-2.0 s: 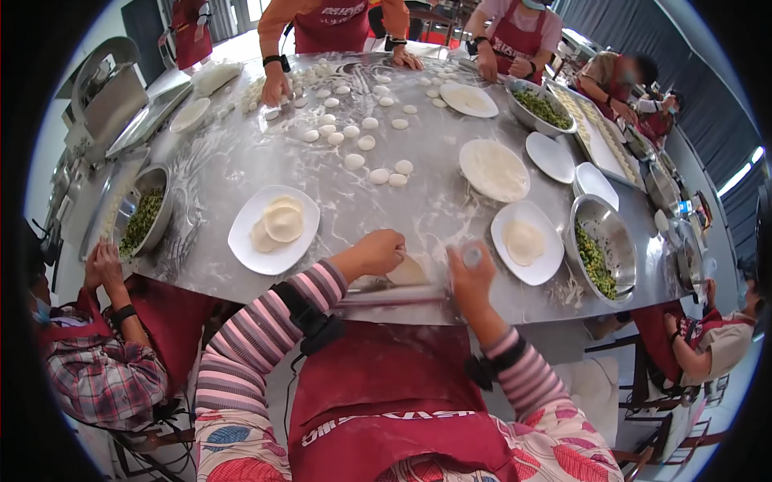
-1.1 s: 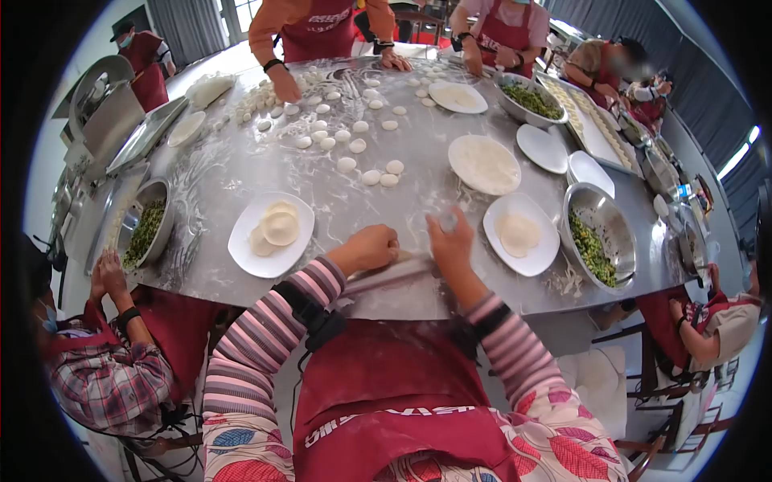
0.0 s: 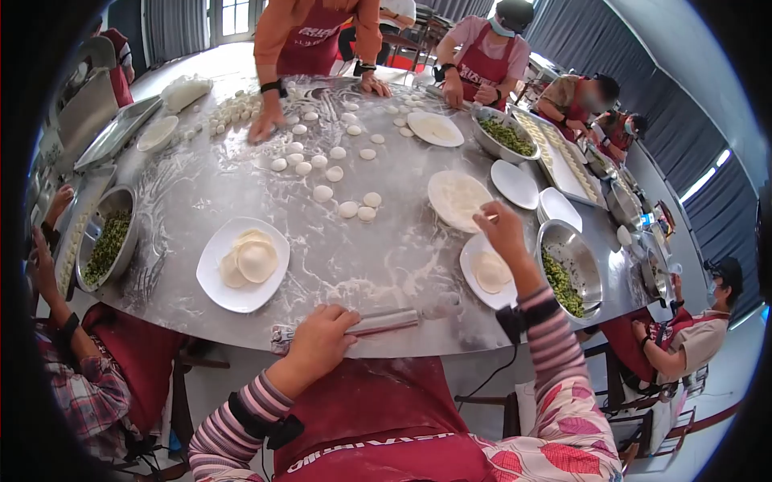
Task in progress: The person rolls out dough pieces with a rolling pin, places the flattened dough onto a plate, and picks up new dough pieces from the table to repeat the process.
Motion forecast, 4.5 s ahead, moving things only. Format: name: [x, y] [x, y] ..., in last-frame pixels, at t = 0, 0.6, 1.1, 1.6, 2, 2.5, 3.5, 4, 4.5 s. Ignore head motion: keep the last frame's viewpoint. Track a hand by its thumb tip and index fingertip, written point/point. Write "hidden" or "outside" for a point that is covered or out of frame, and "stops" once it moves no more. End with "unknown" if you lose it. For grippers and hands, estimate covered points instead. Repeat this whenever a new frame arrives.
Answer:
metal rolling pin with handle: [368, 323] [359, 325] [372, 325] [360, 320] [360, 310] [360, 304] [371, 336] [373, 345] [370, 330]
round dough piece: hidden hidden hidden hidden hidden hidden [365, 288] [377, 305] [379, 304]
bunch of small dough pieces: hidden hidden [292, 156] [292, 156] [297, 144] [345, 160] [369, 195] stops
left hand: [353, 339]/[357, 319] [351, 338]/[355, 319] [350, 334]/[353, 314] [272, 171]/[260, 160] [304, 151]/[294, 136] [351, 167]/[346, 154] [359, 256]/[356, 242] [375, 302]/[368, 294] [373, 299]/[370, 294]
right hand: [477, 218]/[484, 210] [419, 251]/[414, 245] [439, 302]/[432, 295] [428, 294]/[433, 295] [428, 299]/[430, 296] [427, 293]/[428, 289] [432, 297]/[436, 297] [433, 311]/[437, 315] [422, 282]/[431, 286]

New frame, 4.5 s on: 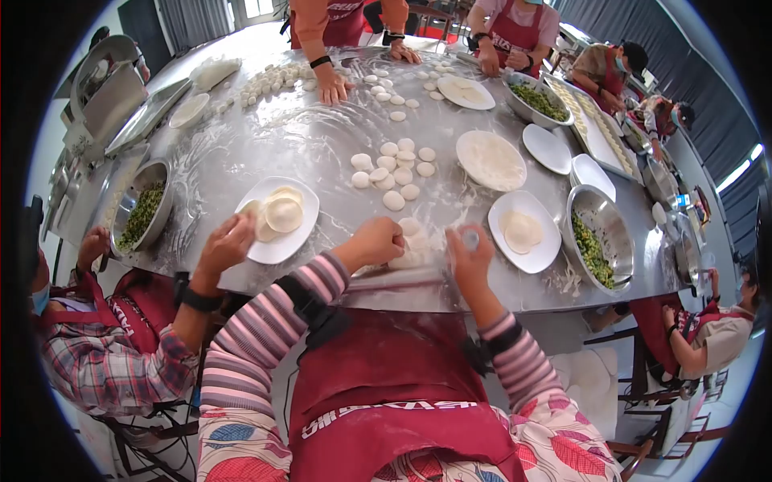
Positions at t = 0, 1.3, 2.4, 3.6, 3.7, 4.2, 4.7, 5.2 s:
metal rolling pin with handle: [393, 281] [391, 291] [396, 268] [382, 292] [380, 289] [399, 289] [393, 274] [391, 294]
round dough piece: [404, 257] [406, 264] [415, 246] [353, 241] [298, 229] [267, 229] stops
round dough piece: [410, 227] [410, 227] [410, 227] [410, 227] [410, 227] [410, 229] [405, 253] [401, 268]
left hand: [398, 251]/[396, 247] [395, 256]/[392, 254] [401, 244]/[401, 240] [345, 238]/[341, 234] [294, 222]/[289, 214] [411, 229]/[405, 220] [397, 247]/[395, 247] [393, 256]/[391, 255]
right hand: [447, 234]/[455, 239] [448, 242]/[459, 241] [438, 211]/[451, 209] [452, 256]/[463, 259] [452, 251]/[463, 255] [452, 250]/[465, 254] [444, 222]/[457, 225] [449, 245]/[460, 245]

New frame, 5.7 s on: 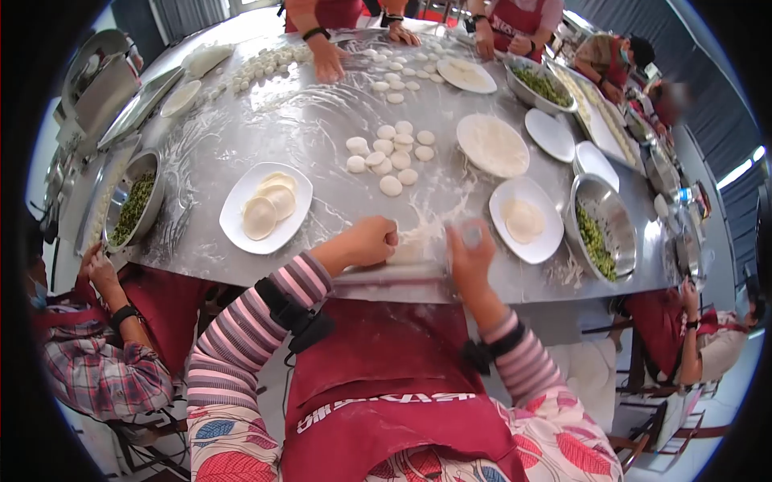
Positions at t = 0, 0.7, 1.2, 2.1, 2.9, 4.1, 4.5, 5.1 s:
metal rolling pin with handle: [390, 276] [390, 279] [390, 286] [389, 282] [383, 280] [394, 254] stops
round dough piece: [404, 253] [402, 252] [405, 249] [401, 254] [408, 250] [269, 194] stops
round dough piece: [391, 186] [391, 186] [391, 186] [391, 186] [391, 186] [414, 234] stops
left hand: [393, 247]/[388, 243] [392, 239]/[389, 238] [393, 245]/[393, 246] [394, 244]/[393, 242] [391, 252]/[389, 243] [405, 235]/[402, 229] [402, 237]/[398, 234] [398, 238]/[394, 237]
right hand: [448, 234]/[461, 232] [449, 230]/[463, 232] [452, 247]/[463, 247] [449, 238]/[462, 239] [452, 238]/[461, 243] [438, 200]/[451, 203] [443, 205]/[456, 205] [441, 202]/[455, 198]

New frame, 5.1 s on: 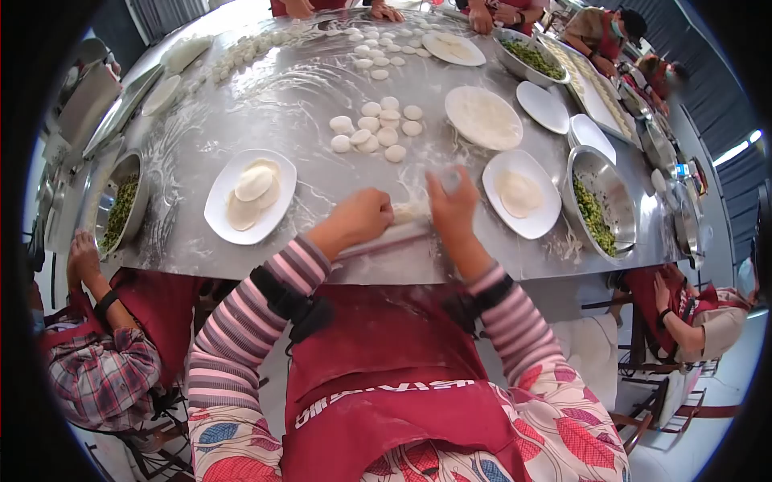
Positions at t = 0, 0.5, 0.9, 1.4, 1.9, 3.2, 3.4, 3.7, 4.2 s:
metal rolling pin with handle: [386, 240] [383, 235] [383, 232] [383, 241] [382, 255] [367, 258] [367, 257] [373, 264] [379, 237]
round dough piece: [404, 214] [406, 209] [408, 211] [409, 216] [395, 228] [252, 182] stops
round dough piece: [341, 143] [341, 143] [341, 143] [341, 143] [341, 143] [341, 143] [342, 142] [379, 214] [395, 214]
left hand: [387, 217]/[383, 216] [388, 203]/[383, 202] [394, 212]/[388, 209] [395, 214]/[389, 209] [386, 219]/[383, 214] [273, 141]/[267, 137] [341, 138]/[334, 137] [378, 201]/[371, 194] [385, 215]/[382, 213]
right hand: [430, 176]/[445, 172] [425, 168]/[440, 163] [423, 166]/[437, 165] [432, 177]/[446, 178] [440, 201]/[453, 200] [442, 209]/[454, 212] [441, 209]/[454, 213] [443, 223]/[456, 226] [428, 171]/[441, 173]

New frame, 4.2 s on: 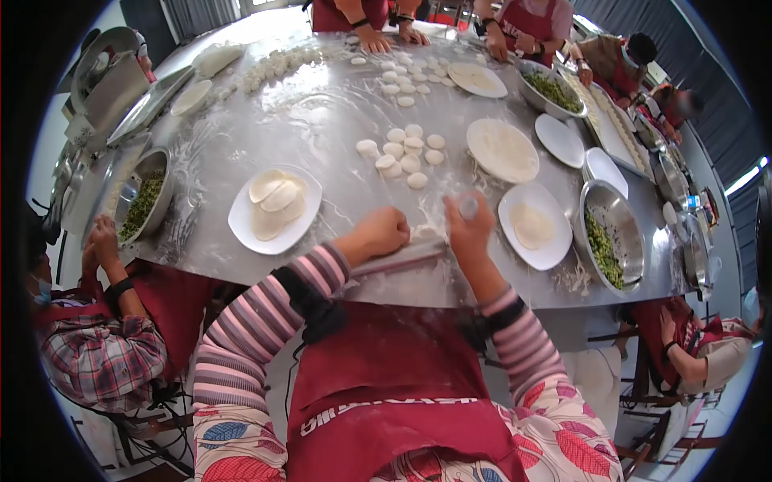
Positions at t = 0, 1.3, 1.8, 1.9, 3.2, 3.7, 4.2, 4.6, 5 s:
metal rolling pin with handle: [398, 259] [397, 268] [395, 285] [399, 270] [400, 276] [397, 258] [384, 283] [396, 282] [395, 279]
round dough piece: [414, 239] [419, 242] [415, 257] [419, 250] [418, 248] [420, 239] [317, 212] [283, 201] [283, 201]
round dough piece: [417, 181] [417, 181] [417, 181] [417, 181] [417, 181] [417, 181] [417, 181] [418, 179] [409, 244]
left hand: [404, 239]/[401, 236] [408, 236]/[402, 233] [402, 244]/[399, 242] [408, 249]/[404, 247] [407, 244]/[403, 241] [408, 237]/[405, 235] [311, 211]/[307, 196] [411, 183]/[414, 171] [412, 230]/[405, 221]
right hand: [448, 200]/[460, 203] [450, 212]/[464, 211] [455, 237]/[469, 234] [452, 221]/[465, 220] [456, 227]/[469, 227] [447, 202]/[459, 203] [460, 245]/[470, 248] [461, 244]/[470, 248] [456, 239]/[469, 241]

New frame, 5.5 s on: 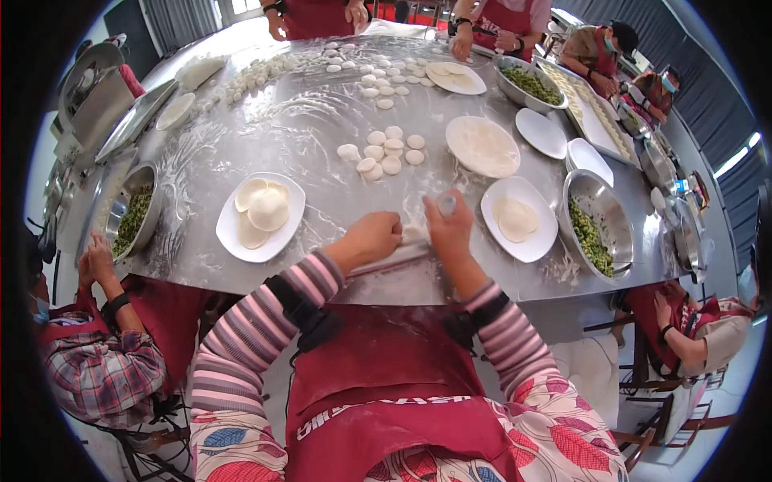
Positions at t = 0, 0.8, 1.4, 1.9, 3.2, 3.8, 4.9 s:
metal rolling pin with handle: [388, 259] [380, 251] [383, 269] [384, 287] [383, 279] [372, 281] [388, 256]
round dough piece: [410, 236] [399, 236] [401, 245] [399, 252] [405, 255] [264, 213] [264, 213]
round dough piece: [373, 171] [373, 171] [373, 171] [373, 171] [373, 171] [366, 165] [409, 235]
left hand: [398, 238]/[394, 234] [389, 233]/[389, 230] [391, 238]/[388, 233] [391, 240]/[386, 239] [395, 250]/[389, 240] [364, 160]/[361, 155] [400, 237]/[397, 235]
right hand: [431, 202]/[444, 201] [421, 191]/[435, 187] [433, 215]/[447, 212] [439, 242]/[453, 241] [442, 235]/[450, 239] [441, 239]/[453, 242] [425, 197]/[439, 195]

